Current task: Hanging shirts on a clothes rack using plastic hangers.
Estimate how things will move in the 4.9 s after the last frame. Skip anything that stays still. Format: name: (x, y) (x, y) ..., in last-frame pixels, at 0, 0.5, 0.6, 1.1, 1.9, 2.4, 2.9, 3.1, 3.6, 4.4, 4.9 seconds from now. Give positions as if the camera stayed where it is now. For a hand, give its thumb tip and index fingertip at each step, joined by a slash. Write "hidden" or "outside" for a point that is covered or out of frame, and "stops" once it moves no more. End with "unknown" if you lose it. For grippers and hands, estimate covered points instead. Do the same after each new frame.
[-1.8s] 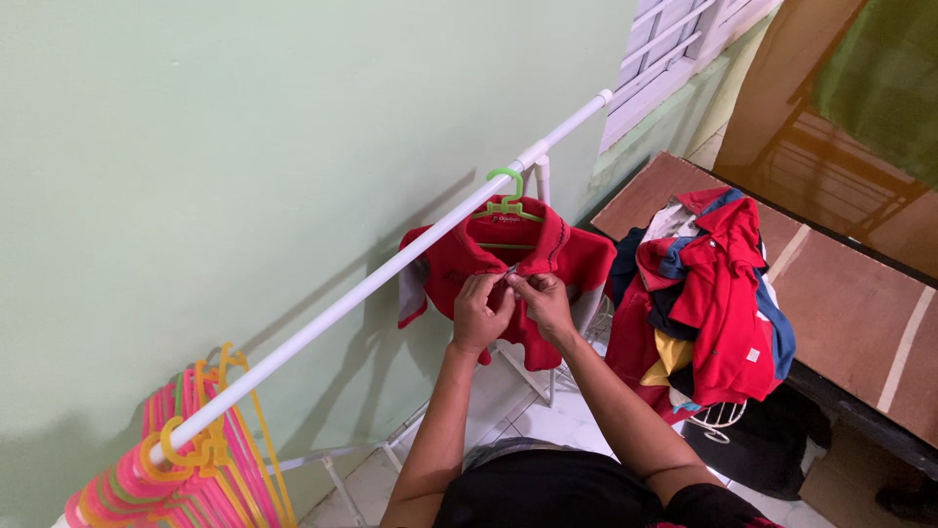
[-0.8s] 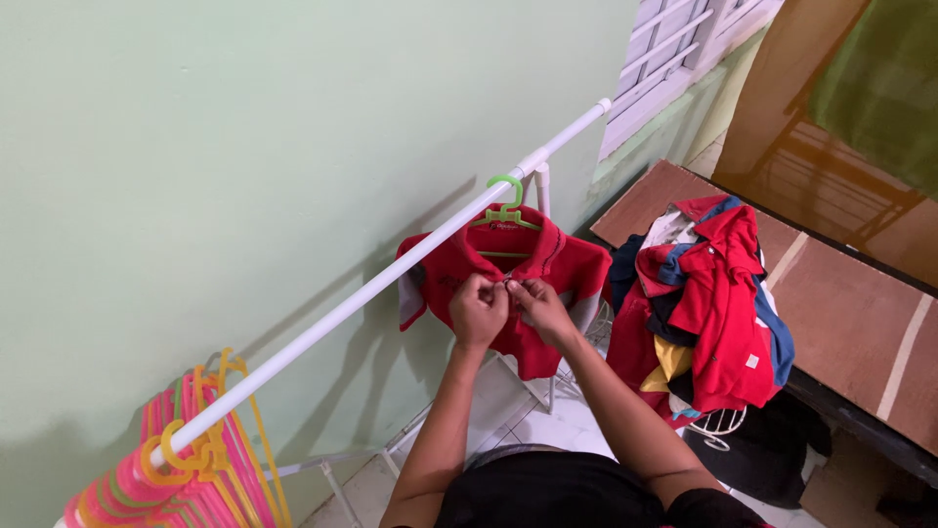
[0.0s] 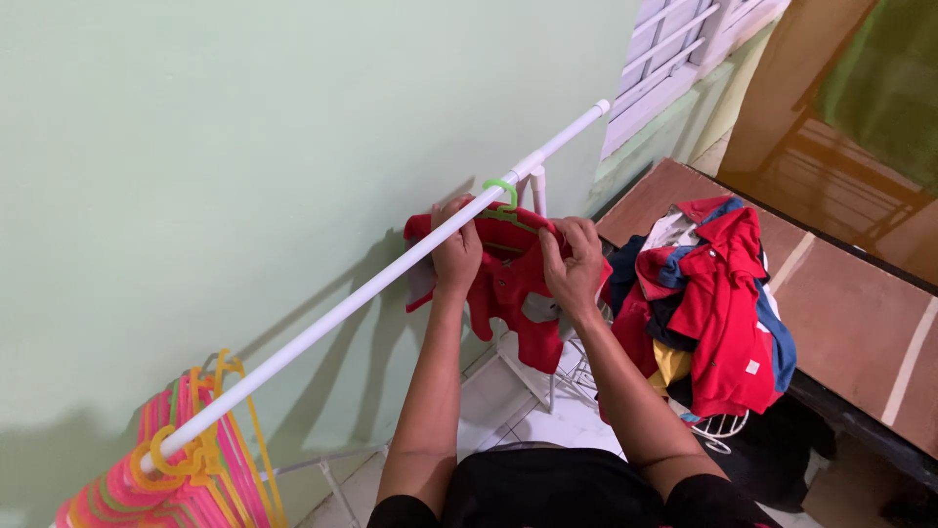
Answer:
left hand: (468, 212)/(471, 202) (413, 245)/(404, 238) (416, 259)/(406, 252) (396, 277)/(391, 271) (427, 315)/(441, 313) (427, 333)/(444, 326) (401, 332)/(403, 326) (402, 334)/(409, 335) (424, 348)/(386, 326) (427, 361)/(425, 315) (425, 333)/(416, 333)
right hand: (544, 232)/(550, 224) (568, 257)/(573, 242) (569, 258)/(577, 244) (605, 266)/(597, 241) (470, 332)/(475, 329) (479, 320)/(454, 322) (475, 328)/(471, 329) (478, 327)/(477, 327) (474, 327)/(467, 316) (486, 315)/(478, 310) (495, 306)/(489, 307)

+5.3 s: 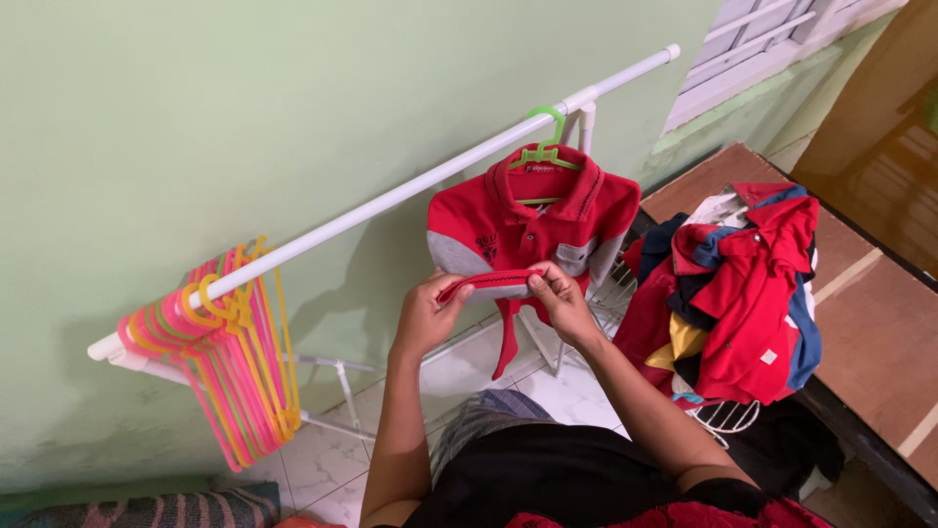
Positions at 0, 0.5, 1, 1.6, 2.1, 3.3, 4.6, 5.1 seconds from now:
red and grey polo shirt with green hanger: (531, 242) (530, 245) (535, 250) (534, 250) (533, 254) (522, 257) (521, 256) (514, 261)
left hand: (472, 289)/(471, 284) (475, 272)/(472, 269) (478, 273)/(482, 271) (477, 283)/(475, 282) (459, 302)/(441, 265) (455, 293)/(468, 287) (427, 297)/(432, 283) (406, 272)/(418, 269)
right hand: (532, 275)/(523, 276) (531, 272)/(526, 265) (500, 286)/(498, 282) (506, 282)/(499, 287) (486, 291)/(486, 304) (513, 288)/(513, 265) (518, 275)/(533, 252) (514, 200)/(527, 200)

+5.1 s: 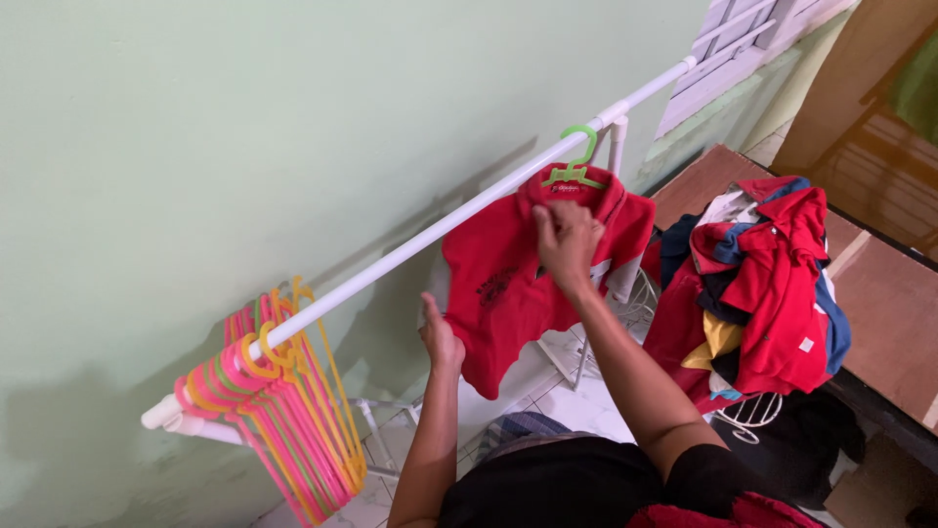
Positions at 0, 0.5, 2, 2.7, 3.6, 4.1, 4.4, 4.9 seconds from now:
red and grey polo shirt with green hanger: (535, 273) (545, 262) (551, 254) (552, 253) (565, 244) (553, 251) (552, 262) (540, 265)
left hand: (424, 296)/(432, 291) (458, 311)/(461, 332) (456, 223)/(454, 215) (459, 237)/(446, 224) (431, 259)/(427, 264) (493, 264)/(485, 248) (484, 283)/(496, 262) (494, 298)/(508, 280)
right hand: (534, 213)/(546, 211) (538, 203)/(542, 203) (490, 218)/(481, 197) (506, 201)/(497, 197) (496, 214)/(507, 194) (480, 213)/(497, 201) (520, 208)/(513, 192) (544, 289)/(548, 272)

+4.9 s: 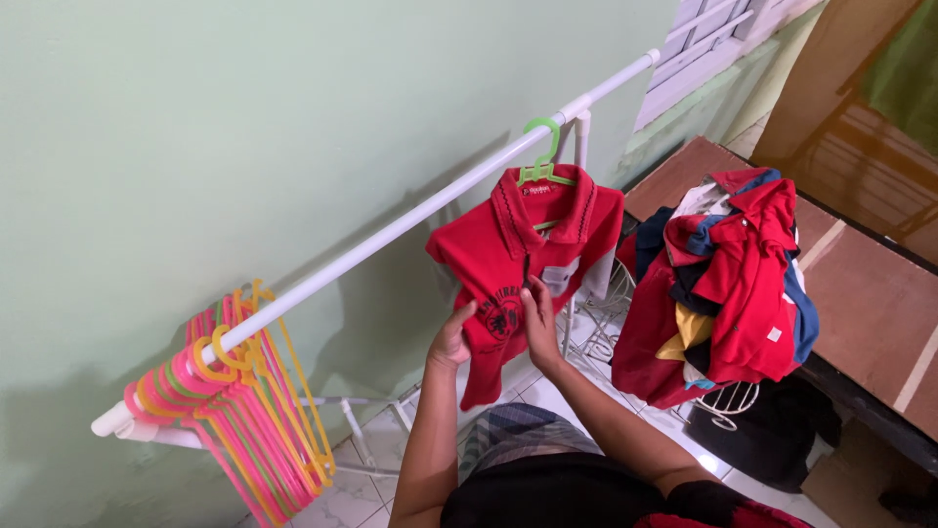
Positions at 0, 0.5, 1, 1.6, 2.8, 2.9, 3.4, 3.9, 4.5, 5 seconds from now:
red and grey polo shirt with green hanger: (520, 267) (516, 272) (528, 263) (509, 255) (514, 255) (515, 254) (513, 257) (517, 255) (516, 255) (502, 260)
left hand: (473, 302)/(489, 283) (470, 288)/(482, 274) (451, 292)/(449, 274) (438, 258)/(424, 251) (494, 297)/(493, 278) (487, 291)/(496, 280) (470, 286)/(472, 274) (425, 288)/(433, 282) (454, 306)/(462, 302) (422, 288)/(443, 274)
right hand: (525, 292)/(529, 274) (528, 266)/(526, 257) (547, 259)/(547, 254) (528, 242)/(526, 255) (492, 282)/(507, 264) (494, 280)/(501, 268) (514, 265)/(510, 264) (523, 262)/(523, 267) (527, 255)/(531, 265) (552, 268)/(553, 261)

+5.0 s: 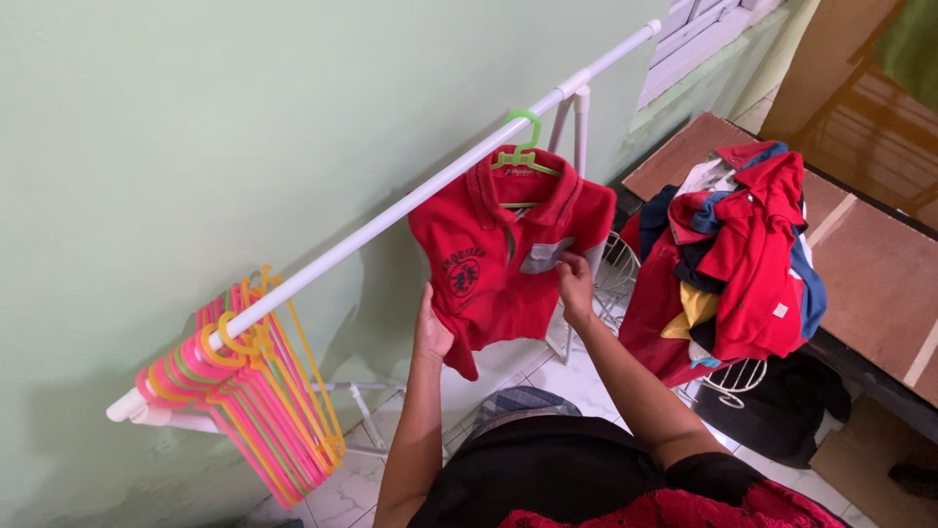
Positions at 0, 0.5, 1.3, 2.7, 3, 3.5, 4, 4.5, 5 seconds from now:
red and grey polo shirt with green hanger: (507, 254) (492, 255) (491, 261) (502, 255) (512, 244) (527, 251) (527, 244) (499, 233) (507, 234)
left hand: (426, 284)/(447, 270) (435, 285)/(450, 277) (385, 280)/(386, 277) (487, 258)/(482, 257) (538, 289)/(518, 275) (563, 304)/(541, 272) (536, 216)/(519, 190) (516, 201)/(509, 196) (513, 198)/(508, 194)
right hand: (558, 260)/(559, 254) (554, 270)/(560, 262) (593, 262)/(582, 252) (586, 281)/(580, 272) (583, 288)/(573, 277) (579, 302)/(559, 299) (599, 284)/(585, 272) (582, 259)/(579, 246) (562, 231)/(569, 224)

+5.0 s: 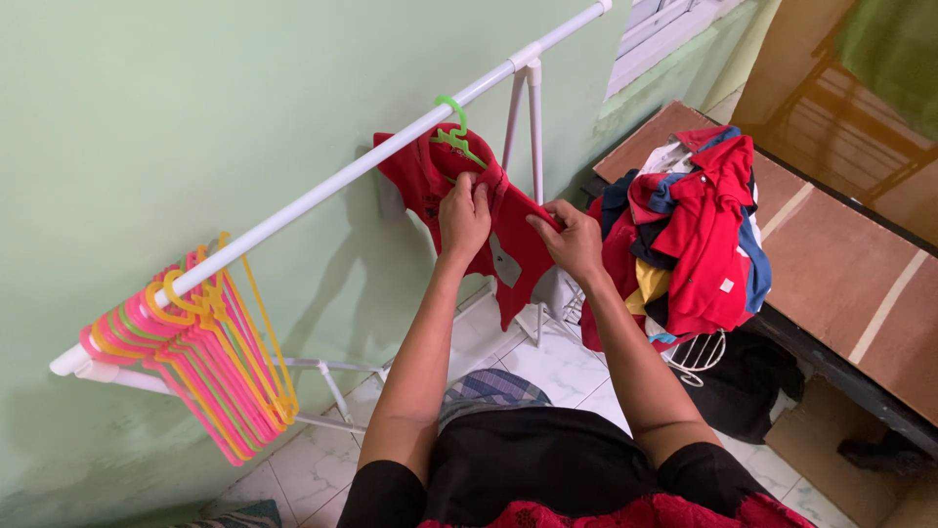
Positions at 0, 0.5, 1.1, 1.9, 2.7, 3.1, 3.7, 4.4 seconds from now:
red and grey polo shirt with green hanger: (476, 220) (484, 216) (484, 228) (495, 224) (501, 241) (496, 230) (516, 240) (502, 239)
left hand: (483, 183)/(479, 179) (483, 180)/(480, 175) (560, 243)/(555, 232) (601, 276)/(592, 263) (587, 264)/(574, 267) (597, 265)/(589, 266) (505, 243)/(487, 225) (462, 235)/(463, 233)
right hand: (531, 218)/(539, 211) (572, 232)/(573, 229) (565, 275)/(576, 259) (622, 290)/(617, 282) (640, 232)/(627, 234) (615, 260)/(624, 223) (583, 245)/(569, 242) (561, 236)/(556, 231)

